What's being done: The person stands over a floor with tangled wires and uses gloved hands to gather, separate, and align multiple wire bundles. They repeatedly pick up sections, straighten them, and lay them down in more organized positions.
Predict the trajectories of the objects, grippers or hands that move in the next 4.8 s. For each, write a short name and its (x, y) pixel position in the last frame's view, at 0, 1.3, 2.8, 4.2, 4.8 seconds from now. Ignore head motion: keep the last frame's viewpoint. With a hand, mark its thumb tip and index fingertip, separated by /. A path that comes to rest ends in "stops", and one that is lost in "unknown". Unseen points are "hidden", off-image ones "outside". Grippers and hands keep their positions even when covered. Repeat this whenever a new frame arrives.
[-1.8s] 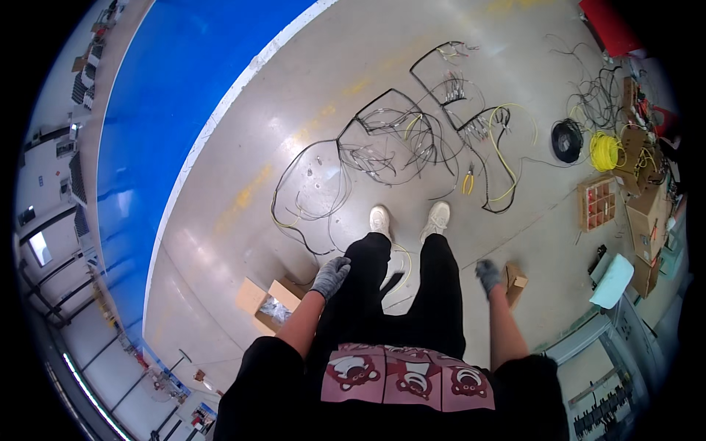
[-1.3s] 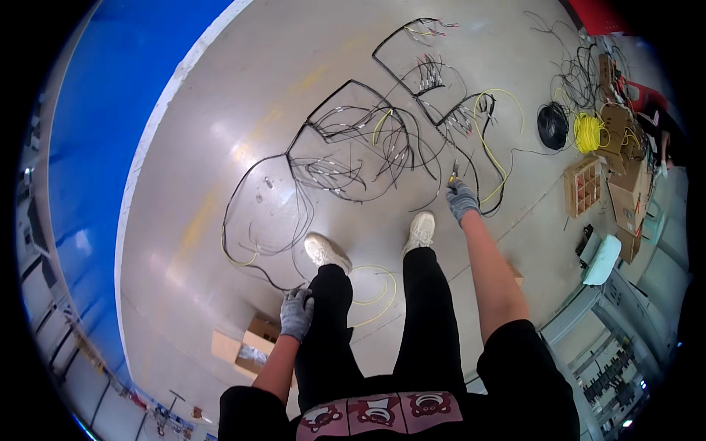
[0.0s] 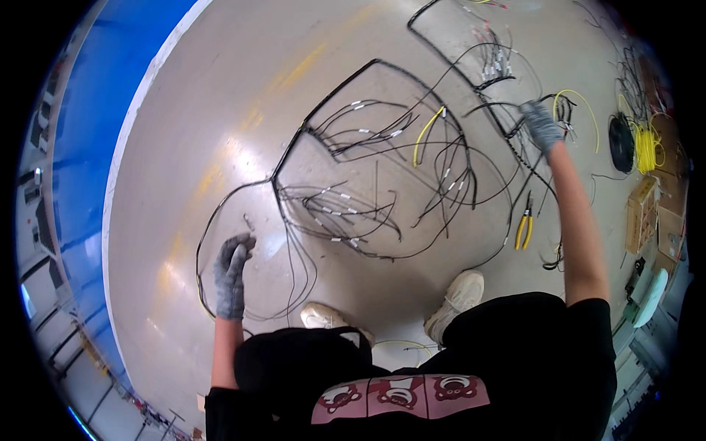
black spiral cable wrap strip: (523, 112) (558, 226) (509, 248) (528, 242) (535, 240)
left hand: (243, 247)/(247, 238) (354, 162)/(352, 136) (344, 149)/(343, 135) (398, 146)/(404, 128) (425, 164)/(438, 142)
right hand: (521, 116)/(518, 113) (559, 215)/(550, 208) (510, 222)/(514, 224) (533, 216)/(536, 211) (544, 210)/(539, 208)

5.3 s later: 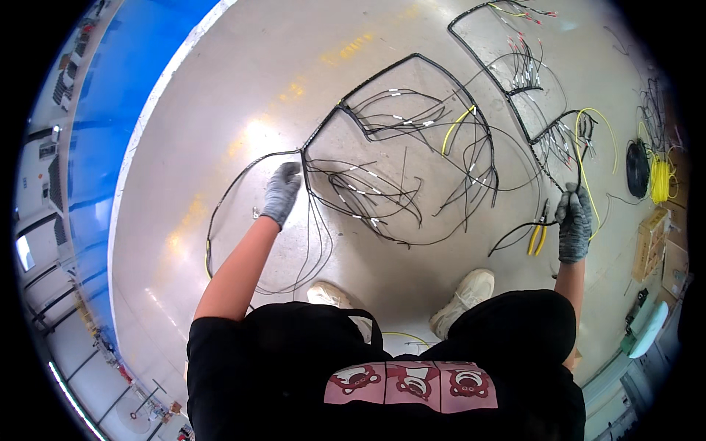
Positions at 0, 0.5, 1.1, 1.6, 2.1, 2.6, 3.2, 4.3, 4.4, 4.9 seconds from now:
black spiral cable wrap strip: (565, 212) (508, 224) (368, 268) (287, 255) (325, 266) (344, 269) (318, 256) (273, 184) (271, 184) (272, 178)
left hand: (302, 178)/(302, 166) (306, 181)/(305, 173) (310, 171)/(311, 170) (293, 184)/(295, 177) (303, 217)/(308, 215) (303, 164)/(306, 159) (297, 176)/(303, 179) (315, 164)/(318, 162) (315, 165)/(317, 163) (307, 154)/(309, 152)
right hand: (577, 194)/(569, 186) (499, 218)/(490, 216) (312, 291)/(312, 290) (269, 233)/(260, 240) (312, 228)/(306, 236) (326, 219)/(321, 221) (301, 184)/(301, 186) (320, 160)/(315, 159) (317, 159)/(313, 159) (322, 149)/(321, 148)

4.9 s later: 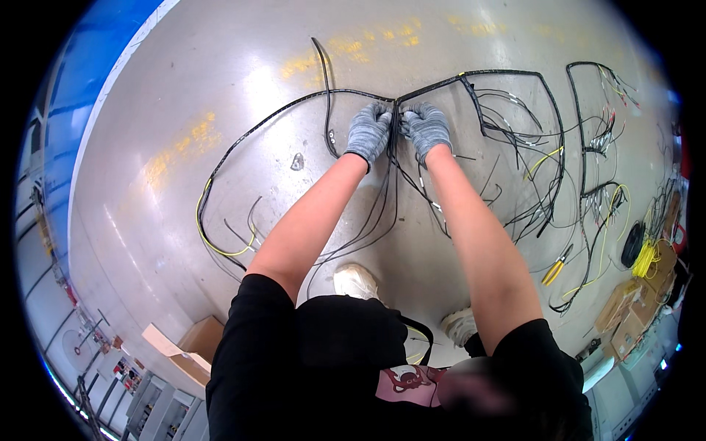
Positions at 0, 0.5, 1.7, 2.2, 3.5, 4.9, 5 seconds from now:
black spiral cable wrap strip: (328, 123) (333, 123) (335, 120) (333, 120) (333, 118) (375, 100) (379, 104)
left hand: (387, 113)/(385, 110) (400, 113)/(399, 110) (403, 124)/(401, 118) (406, 122)/(401, 115) (397, 110)/(386, 108) (392, 134)/(385, 128) (402, 132)/(396, 128)
right hand: (405, 114)/(403, 112) (408, 113)/(406, 106) (412, 111)/(415, 102) (414, 115)/(413, 112) (412, 113)/(411, 107) (404, 115)/(403, 112) (406, 114)/(405, 111)

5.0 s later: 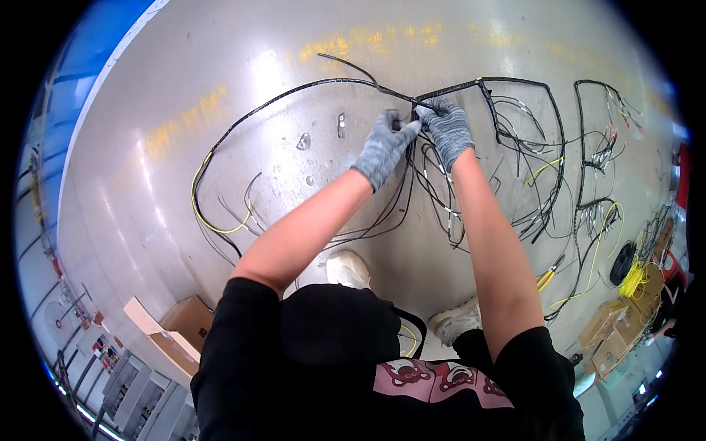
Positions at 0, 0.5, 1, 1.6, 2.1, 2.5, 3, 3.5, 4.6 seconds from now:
large black branched wire harness with white labels: (416, 105) (418, 104) (420, 105) (421, 104) (423, 108) (423, 110) (421, 110) (420, 113) (405, 121)
black spiral cable wrap strip: (393, 94) (410, 96) (418, 103) (444, 104) (495, 115) (407, 166) (348, 129) (351, 133) (427, 105)
left hand: (413, 124)/(407, 119) (418, 118)/(420, 116) (420, 120)/(424, 120) (420, 121)/(420, 117) (417, 124)/(418, 116) (414, 124)/(412, 112) (414, 124)/(411, 115) (420, 127)/(419, 119) (407, 136)/(393, 136)
right hand: (418, 107)/(417, 104) (428, 112)/(428, 105) (428, 119)/(433, 117) (433, 140)/(430, 137) (429, 120)/(431, 115) (433, 121)/(430, 123) (432, 121)/(432, 119) (430, 123)/(433, 119) (414, 121)/(421, 121)

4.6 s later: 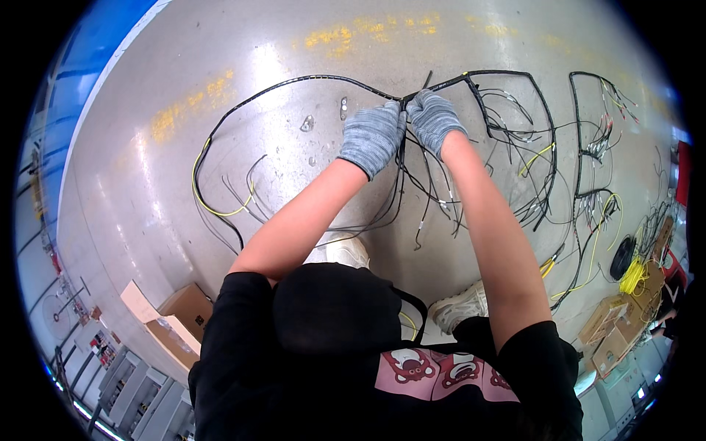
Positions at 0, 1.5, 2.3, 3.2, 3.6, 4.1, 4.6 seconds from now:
black spiral cable wrap strip: (424, 88) (443, 197) (426, 164) (404, 167) (387, 191) (405, 175) (423, 168)
left hand: (404, 116)/(391, 117) (404, 123)/(411, 116) (401, 117)/(399, 107) (397, 119)/(394, 115) (395, 115)/(390, 111) (402, 108)/(399, 105) (416, 120)/(411, 120)
right hand: (411, 104)/(418, 105) (406, 125)/(407, 123) (411, 112)/(405, 113) (410, 112)/(408, 107) (414, 108)/(419, 105) (412, 108)/(411, 106) (423, 113)/(425, 108)

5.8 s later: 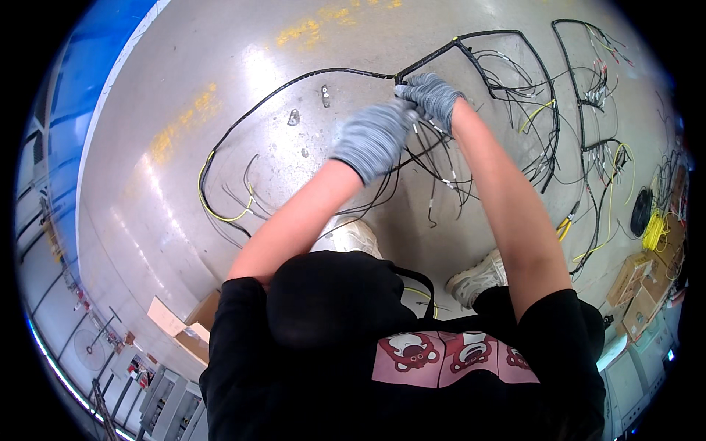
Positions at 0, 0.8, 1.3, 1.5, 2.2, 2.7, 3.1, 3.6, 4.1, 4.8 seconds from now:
large black branched wire harness with white labels: (398, 80) (398, 83) (397, 81) (398, 81) (417, 81) (405, 85) (404, 84) (402, 82) (402, 88) (401, 88)
black spiral cable wrap strip: (425, 151) (407, 152) (403, 156) (406, 156) (359, 147) (342, 122) (423, 159) (427, 162) (430, 174) (419, 154)
left hand: (415, 116)/(399, 113) (402, 109)/(399, 100) (397, 106)/(399, 102) (395, 105)/(391, 98) (317, 102)/(313, 94) (408, 108)/(398, 111) (420, 128)/(411, 117) (403, 115)/(406, 109) (403, 119)/(402, 109) (394, 114)/(386, 109)
right hand: (392, 92)/(401, 100) (410, 102)/(408, 97) (405, 104)/(409, 104) (400, 98)/(404, 104) (413, 93)/(418, 98) (404, 96)/(411, 106) (409, 112)/(408, 111) (409, 110)/(410, 103) (407, 116)/(406, 112) (394, 107)/(401, 106)

